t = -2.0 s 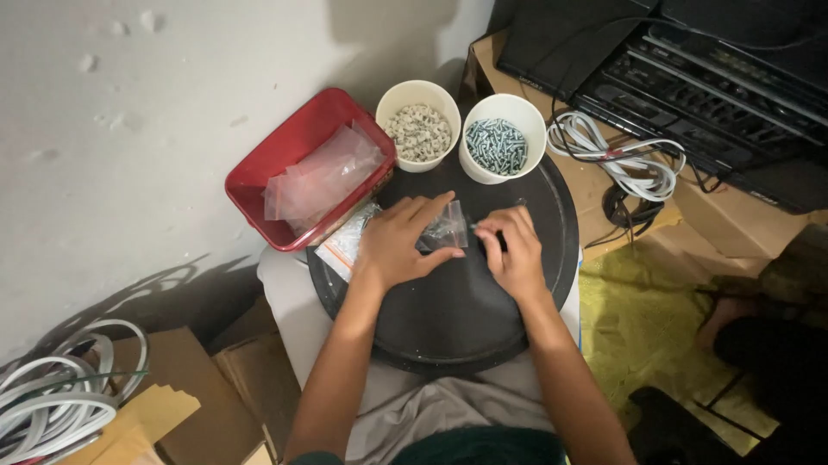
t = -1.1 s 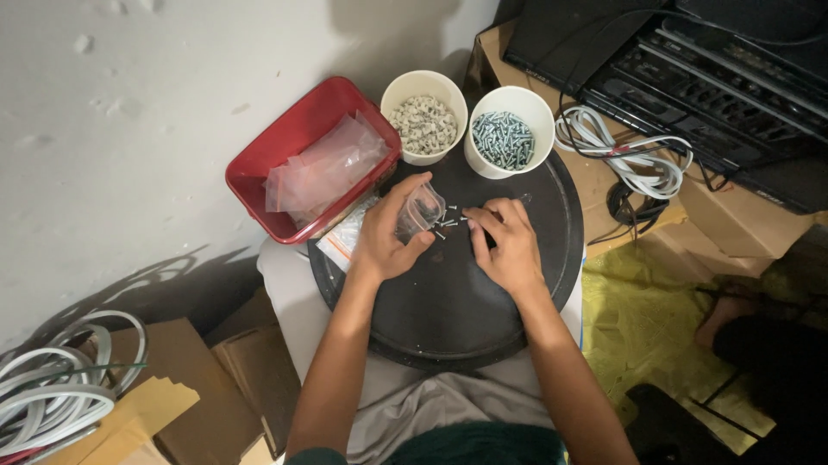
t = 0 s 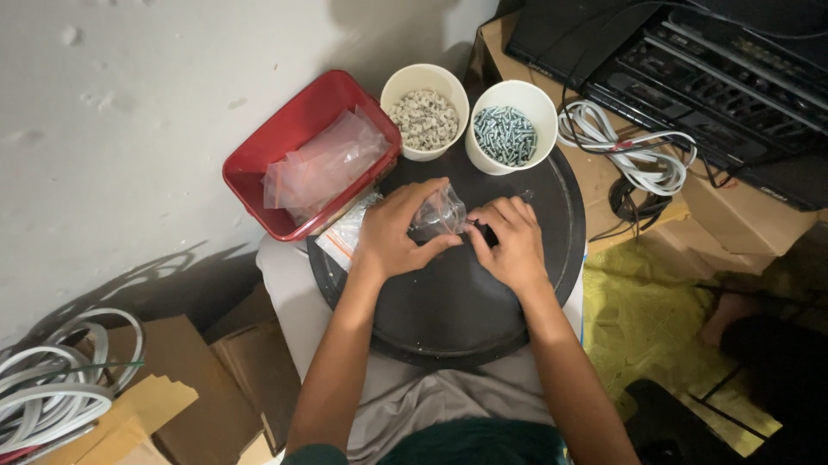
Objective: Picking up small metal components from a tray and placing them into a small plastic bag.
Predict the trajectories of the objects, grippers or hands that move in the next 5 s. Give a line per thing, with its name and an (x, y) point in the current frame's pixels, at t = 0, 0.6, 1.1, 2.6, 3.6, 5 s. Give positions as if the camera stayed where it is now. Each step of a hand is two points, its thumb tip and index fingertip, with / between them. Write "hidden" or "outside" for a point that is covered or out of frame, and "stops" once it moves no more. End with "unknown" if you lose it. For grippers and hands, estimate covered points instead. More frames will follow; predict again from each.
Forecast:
small clear zip bag: (439, 214) (442, 216) (412, 208) (413, 205) (442, 219) (404, 207)
left hand: (464, 241)/(446, 181) (464, 241)/(451, 182) (426, 233)/(423, 170) (424, 224)/(425, 169) (464, 246)/(454, 188) (421, 223)/(415, 171)
right hand: (465, 224)/(470, 221) (484, 216)/(479, 211) (487, 215)/(465, 208) (455, 229)/(453, 224) (488, 223)/(480, 223) (422, 232)/(423, 225)

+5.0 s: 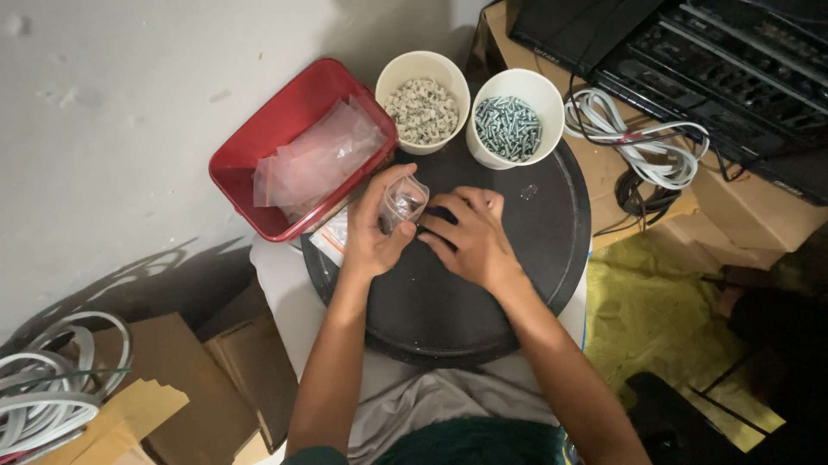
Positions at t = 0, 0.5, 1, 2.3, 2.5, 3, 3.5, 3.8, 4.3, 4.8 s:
small clear zip bag: (402, 205) (406, 205) (417, 208) (432, 211) (444, 215) (429, 209) (442, 211) (448, 216) (433, 210) (443, 210)
left hand: (420, 223)/(414, 166) (426, 225)/(418, 167) (440, 226)/(425, 171) (453, 233)/(441, 180) (463, 240)/(452, 185) (454, 236)/(435, 176) (464, 237)/(449, 181) (468, 241)/(461, 185) (457, 231)/(439, 174) (462, 236)/(449, 181)
right hand: (422, 230)/(422, 222) (465, 225)/(474, 204) (476, 218)/(482, 213) (478, 208)/(475, 207) (493, 205)/(491, 203) (479, 211)/(478, 200) (481, 207)/(482, 208) (483, 219)/(474, 224) (487, 211)/(481, 209) (484, 210)/(484, 210)

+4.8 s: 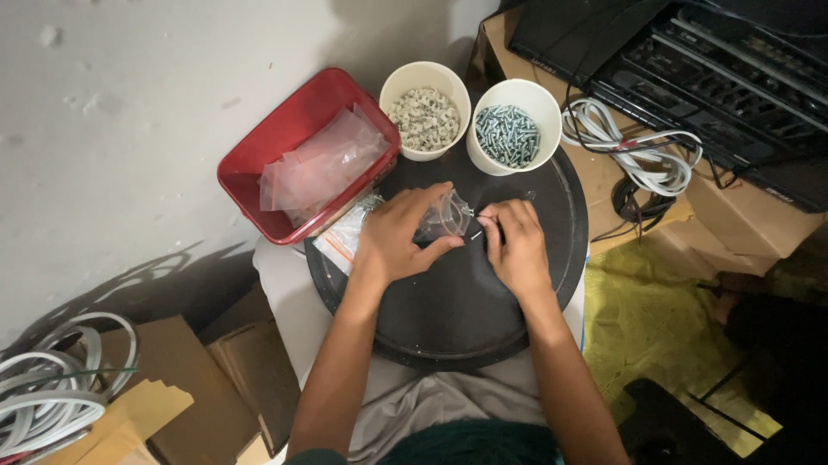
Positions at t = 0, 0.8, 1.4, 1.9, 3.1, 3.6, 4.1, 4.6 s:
small clear zip bag: (444, 216) (449, 221) (438, 216) (450, 228) (439, 218) (451, 228) (427, 215) (429, 216)
left hand: (463, 241)/(450, 187) (466, 246)/(461, 196) (458, 236)/(447, 187) (466, 252)/(468, 207) (460, 241)/(449, 190) (468, 251)/(465, 201) (448, 236)/(436, 178) (449, 238)/(437, 183)
right hand: (483, 216)/(483, 216) (486, 230)/(481, 235) (470, 235)/(473, 234) (491, 229)/(490, 227) (472, 231)/(475, 232) (488, 233)/(486, 230) (474, 224)/(469, 216) (470, 215)/(474, 215)

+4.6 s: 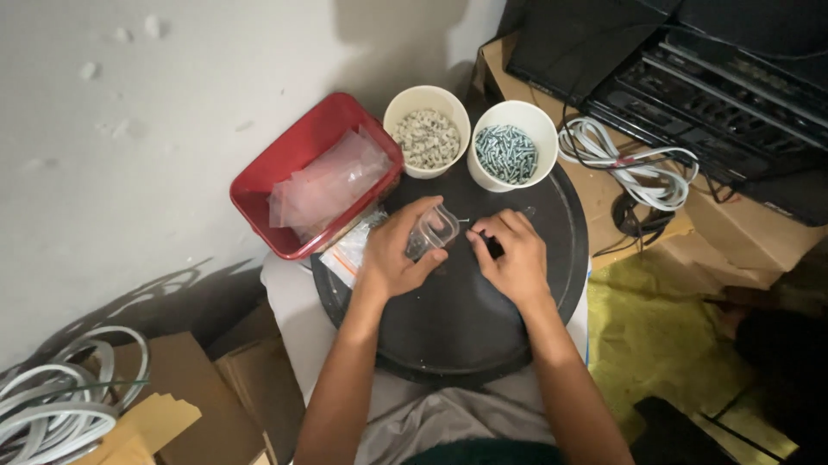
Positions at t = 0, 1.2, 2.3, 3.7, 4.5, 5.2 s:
small clear zip bag: (432, 231) (440, 231) (440, 233) (472, 231) (490, 238) (484, 242)
left hand: (451, 252)/(439, 200) (461, 253)/(444, 203) (458, 254)/(443, 204) (444, 229)/(448, 220) (468, 254)/(471, 201) (466, 226)/(465, 226)
right hand: (471, 230)/(476, 230) (468, 231)/(468, 228) (466, 237)/(465, 235) (478, 231)/(486, 224) (508, 222)/(506, 222) (506, 226)/(498, 233)

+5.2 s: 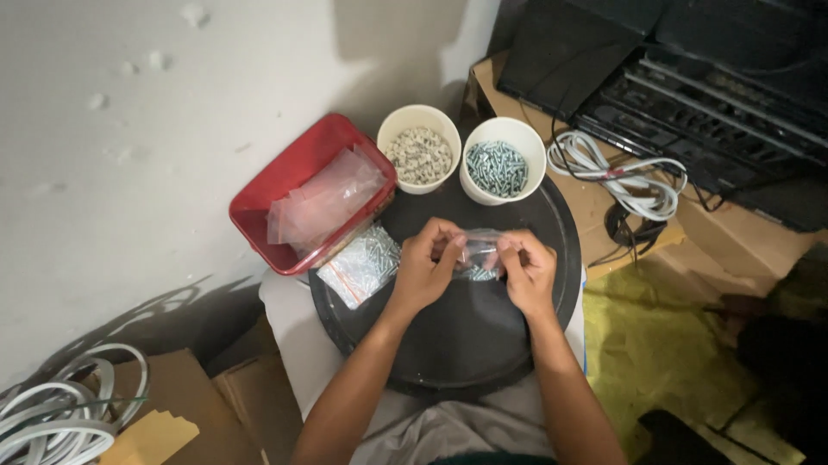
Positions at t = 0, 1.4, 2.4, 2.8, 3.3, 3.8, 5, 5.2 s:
small clear zip bag: (480, 254) (481, 264) (392, 285) (361, 268) stops
left hand: (462, 239)/(462, 239) (486, 250)/(485, 251) (370, 300)/(360, 280) (344, 290)/(316, 279) (379, 294)/(351, 277) stops
right hand: (502, 238)/(494, 245) (488, 247)/(487, 251) (408, 267)/(408, 255) (380, 248)/(379, 230) (389, 270)/(375, 250) (388, 272)/(374, 247) (380, 278)/(374, 233) (392, 270)/(378, 235)

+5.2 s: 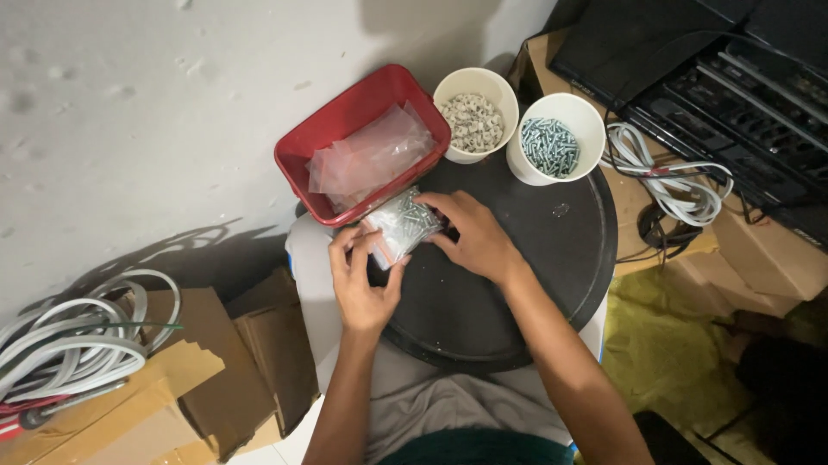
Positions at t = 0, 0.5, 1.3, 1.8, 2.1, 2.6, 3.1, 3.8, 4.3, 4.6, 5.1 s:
left hand: (406, 254)/(381, 234) (411, 255)/(389, 236) (407, 253)/(385, 235) (405, 249)/(393, 232) (405, 250)/(388, 234) (393, 249)/(378, 233) (398, 252)/(390, 239) (380, 253)/(386, 257) (390, 242)/(397, 252) (386, 263)/(390, 251) (397, 254)/(384, 246)
right hand: (426, 236)/(418, 198) (436, 222)/(413, 204) (428, 230)/(418, 196) (415, 240)/(414, 209) (417, 208)/(419, 203) (415, 249)/(416, 205) (419, 230)/(417, 214) (422, 226)/(415, 205) (424, 228)/(421, 209) (427, 225)/(416, 212) (430, 224)/(423, 209)

